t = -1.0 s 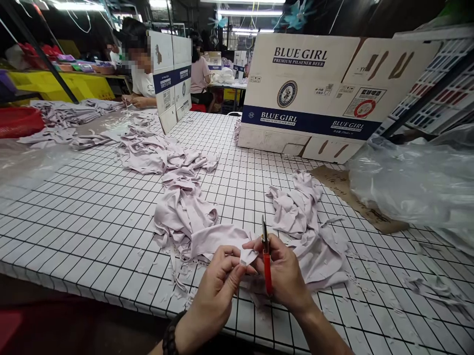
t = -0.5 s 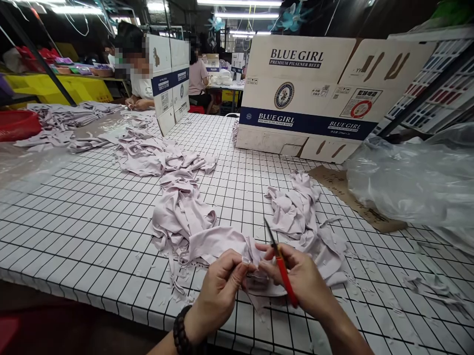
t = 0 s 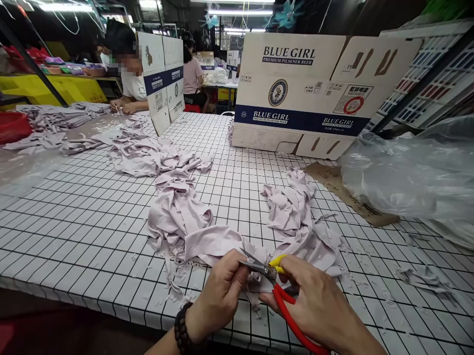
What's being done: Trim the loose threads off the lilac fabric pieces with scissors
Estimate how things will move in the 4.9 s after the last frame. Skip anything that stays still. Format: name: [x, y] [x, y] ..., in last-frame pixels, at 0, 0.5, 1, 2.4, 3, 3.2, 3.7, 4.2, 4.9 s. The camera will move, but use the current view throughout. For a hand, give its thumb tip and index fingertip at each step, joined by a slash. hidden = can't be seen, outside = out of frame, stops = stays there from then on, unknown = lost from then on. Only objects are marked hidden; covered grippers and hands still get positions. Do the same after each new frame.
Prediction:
red and yellow scissors: [276, 279] [275, 282] [274, 283] [258, 341] [289, 251] [294, 246] [294, 261] [307, 269] [322, 297]
lilac fabric piece with strap: [244, 258] [244, 258] [244, 257] [304, 252] [286, 260] [281, 264] [305, 258] [296, 258] [303, 259]
left hand: [248, 265]/[252, 281] [247, 268]/[250, 284] [247, 267]/[252, 283] [283, 255]/[287, 261] [272, 261]/[269, 261] [259, 262]/[260, 249] [298, 278]/[304, 295] [277, 260]/[285, 274] [287, 269]/[291, 288]
right hand: [265, 291]/[285, 289] [263, 294]/[282, 293] [266, 290]/[290, 295] [259, 347]/[263, 344] [285, 255]/[283, 244] [288, 253]/[291, 251] [279, 264]/[284, 257] [281, 262]/[295, 263] [306, 306]/[326, 306]

